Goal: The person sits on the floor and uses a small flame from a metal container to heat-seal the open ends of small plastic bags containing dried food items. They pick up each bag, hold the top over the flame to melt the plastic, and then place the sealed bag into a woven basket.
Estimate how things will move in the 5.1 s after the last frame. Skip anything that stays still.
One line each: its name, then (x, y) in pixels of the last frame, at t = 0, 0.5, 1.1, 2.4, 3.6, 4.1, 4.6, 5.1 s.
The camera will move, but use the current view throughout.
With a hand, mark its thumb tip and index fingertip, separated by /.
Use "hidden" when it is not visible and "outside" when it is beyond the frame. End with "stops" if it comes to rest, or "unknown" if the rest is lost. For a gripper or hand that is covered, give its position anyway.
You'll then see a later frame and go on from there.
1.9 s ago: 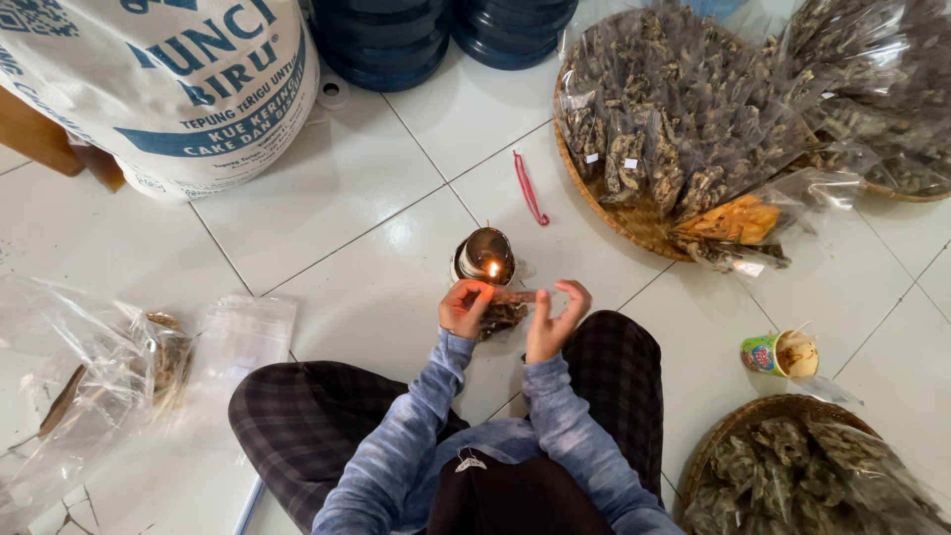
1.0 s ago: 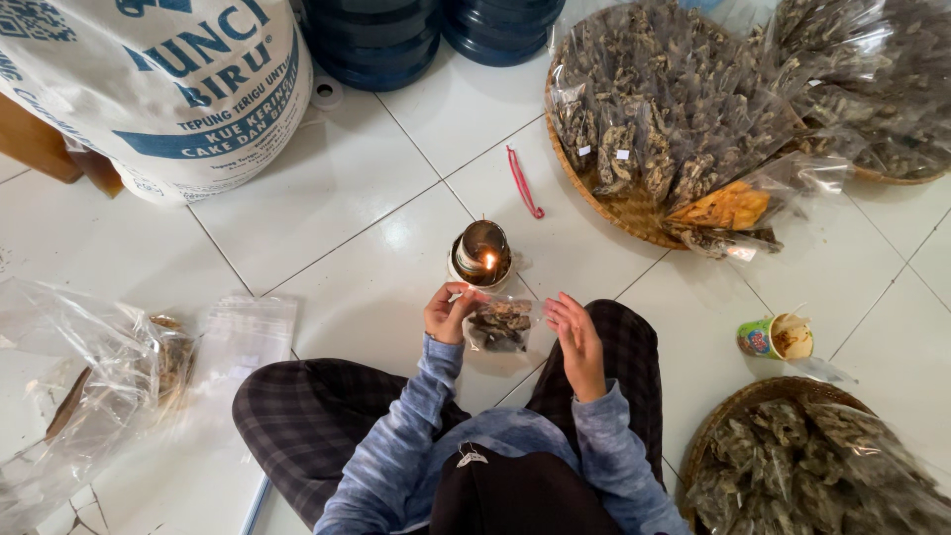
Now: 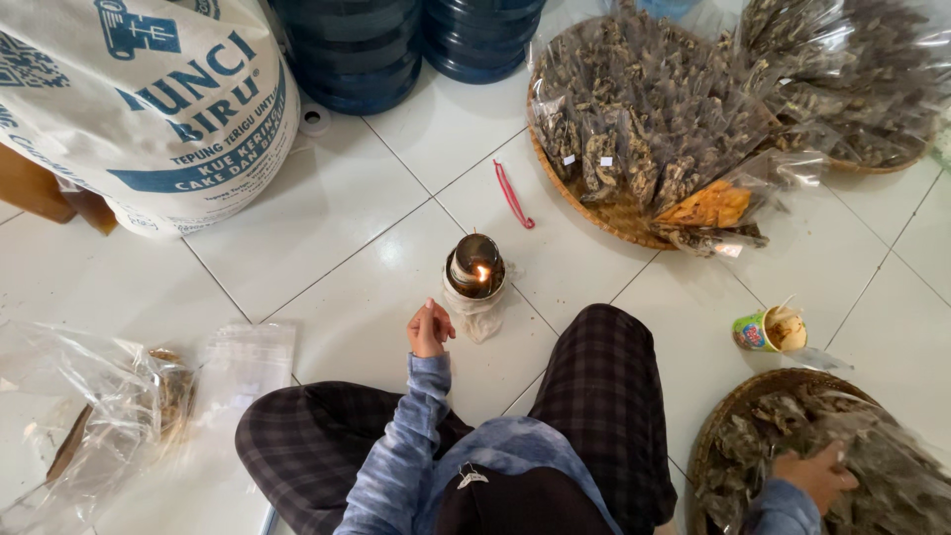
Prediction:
small clear bag of dried food: (832, 443) (779, 419) stops
small clear bag of dried food: (642, 175) (642, 175) (642, 146) (518, 327) (488, 395) (498, 357) (492, 353) (480, 359)
left hand: (428, 299)/(444, 319) (416, 297)/(436, 314) (427, 297)/(440, 329) (510, 364)/(508, 316) (479, 377)/(533, 359) (486, 390)/(518, 337) (517, 377)/(512, 322) (511, 373)/(509, 328)
right hand: (790, 444)/(854, 441) (716, 384)/(730, 401) (628, 178)/(643, 144) (579, 288)/(562, 289) (542, 386)/(514, 287) (535, 326)/(542, 316) (531, 331)/(536, 302) (516, 353)/(508, 332)

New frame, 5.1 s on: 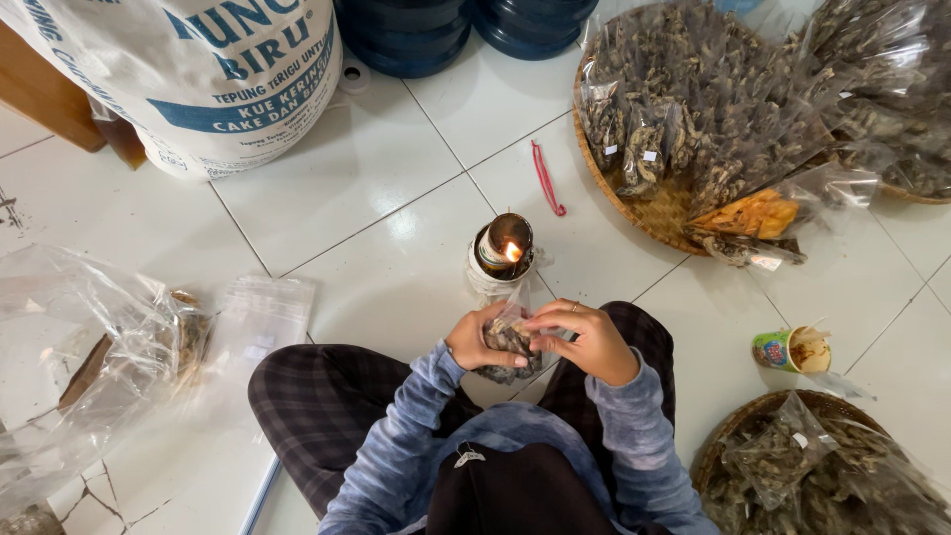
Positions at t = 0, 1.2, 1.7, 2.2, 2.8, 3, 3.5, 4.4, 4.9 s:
small clear bag of dried food: (510, 342) (499, 318) (500, 320) (494, 308) (493, 307) (498, 310) (499, 305) (496, 312) (501, 305)
left hand: (522, 362)/(525, 318) (483, 288)/(497, 284) (485, 290)/(492, 291) (474, 294)/(479, 282) (470, 294)/(475, 284) (488, 293)/(482, 272) (497, 291)/(497, 282) (502, 272)/(499, 270) (502, 269)/(500, 267)
right hand: (531, 344)/(527, 322) (538, 286)/(523, 292) (544, 279)/(532, 288) (530, 287)/(522, 283) (532, 288)/(524, 284) (532, 286)/(523, 282) (535, 283)/(526, 284) (516, 274)/(517, 272) (519, 268)/(521, 266)

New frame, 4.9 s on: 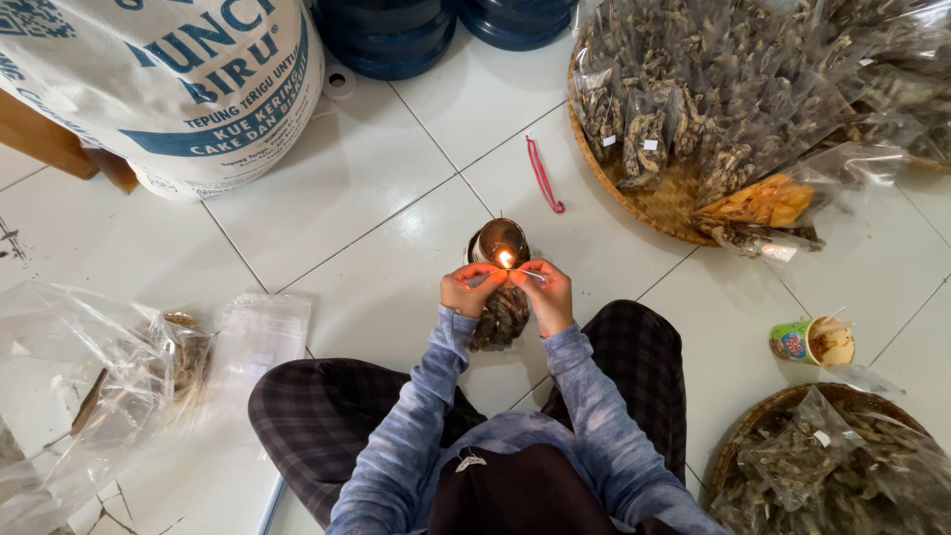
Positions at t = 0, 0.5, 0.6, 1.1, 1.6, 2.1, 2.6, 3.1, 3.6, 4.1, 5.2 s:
left hand: (499, 276)/(497, 273) (497, 276)/(495, 273) (496, 276)/(495, 274) (492, 279)/(491, 276) (488, 280)/(486, 278) (483, 282)/(482, 279) (478, 283)/(477, 280) (474, 283)/(473, 281) (469, 284)/(469, 282) (467, 284)/(466, 285) (501, 296)/(499, 294)
right hand: (516, 275)/(518, 272) (516, 274)/(521, 271) (516, 273)/(520, 270) (515, 274)/(519, 270) (515, 273)/(518, 271) (514, 273)/(516, 271) (512, 272)/(514, 271) (510, 272)/(512, 270) (509, 272)/(509, 271) (509, 273)/(507, 271) (533, 293)/(538, 289)

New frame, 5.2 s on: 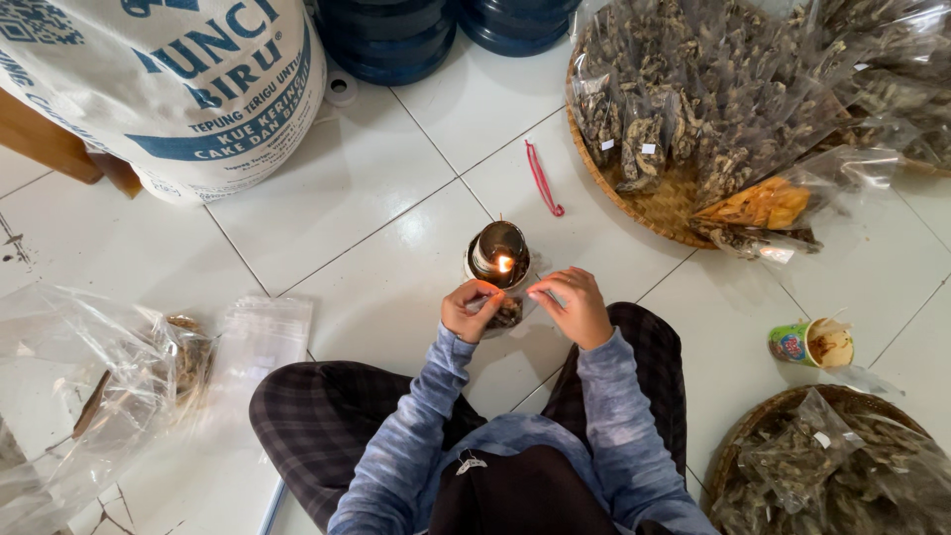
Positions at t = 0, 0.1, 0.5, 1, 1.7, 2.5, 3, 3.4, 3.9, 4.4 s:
left hand: (499, 298)/(496, 296) (496, 295)/(495, 293) (498, 284)/(497, 282) (497, 280)/(494, 277) (497, 279)/(492, 278) (498, 279)/(490, 276) (499, 281)/(493, 278) (503, 281)/(496, 278) stops
right hand: (530, 295)/(535, 291) (544, 290)/(545, 286) (532, 282)/(526, 279) (536, 271)/(530, 271) (545, 273)/(539, 274) (554, 276)/(550, 277) (559, 277)/(554, 279) (564, 279)/(559, 279) stops

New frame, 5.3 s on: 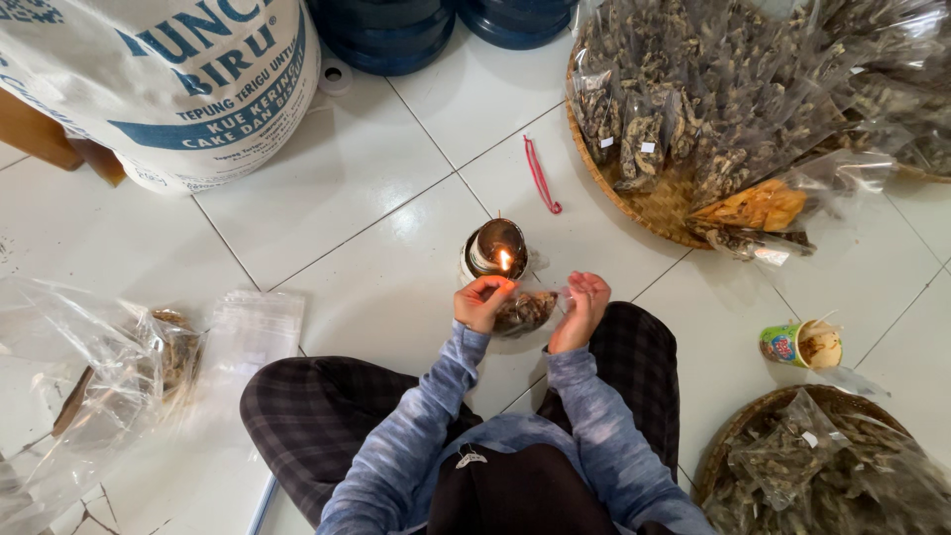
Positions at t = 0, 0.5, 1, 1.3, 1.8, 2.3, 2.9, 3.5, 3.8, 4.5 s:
small clear bag of dried food: (525, 309) (525, 312) (557, 339) (760, 418) (883, 477) (866, 466) stops
small clear bag of dried food: (642, 147) (642, 147) (642, 147) (642, 147) (642, 147) (648, 140) (640, 129) (666, 232) (569, 351) (511, 338)
left hand: (508, 285)/(509, 282) (512, 300)/(510, 296) (525, 321)/(525, 310) (528, 322)/(528, 327) (503, 298)/(508, 318) (460, 279)/(468, 302) (461, 278)/(464, 299) (499, 311)/(487, 314) (527, 363)/(519, 306) (514, 367)/(511, 306)
right hand: (577, 289)/(585, 276) (537, 296)/(546, 298) (609, 335)/(607, 333) (835, 382)/(825, 389) (851, 416)/(896, 415) (641, 150)/(648, 136) (629, 135)/(643, 127) (714, 229)/(717, 228) (645, 314)/(643, 309) (526, 339)/(537, 297)

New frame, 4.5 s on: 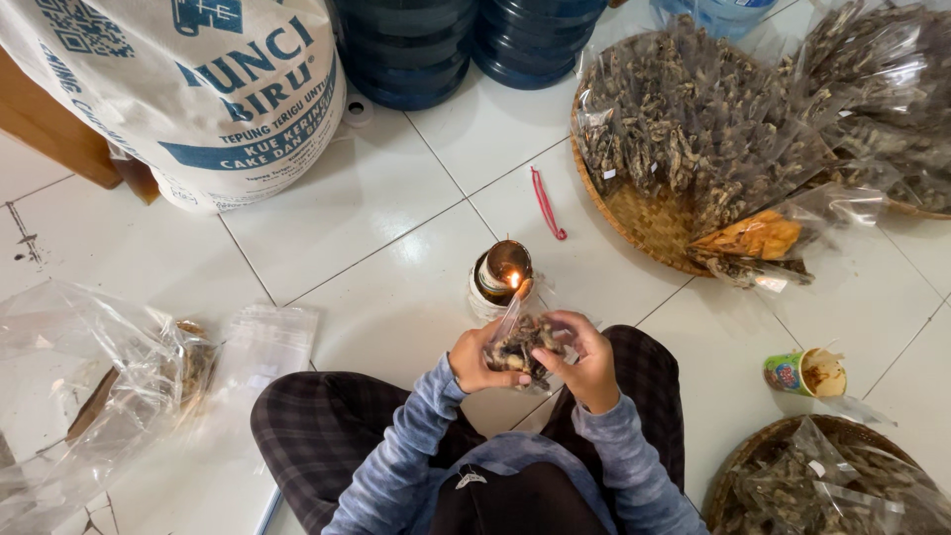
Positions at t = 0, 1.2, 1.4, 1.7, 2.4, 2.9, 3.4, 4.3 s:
small clear bag of dried food: (523, 345) (503, 349) (503, 348) (498, 346) (509, 346) (511, 344) (505, 342) (508, 324)
left hand: (522, 381)/(520, 321) (518, 357)/(513, 323) (517, 358)/(509, 322) (510, 345)/(505, 328) (492, 321)/(496, 316) (485, 321)/(495, 309) (476, 320)/(490, 312) (502, 318)/(498, 305)
right hand: (534, 352)/(545, 312) (527, 344)/(522, 327) (519, 341)/(518, 327) (527, 326)/(518, 320) (548, 311)/(536, 310) (547, 316)/(538, 304) (547, 314)/(537, 308) (540, 311)/(531, 312)

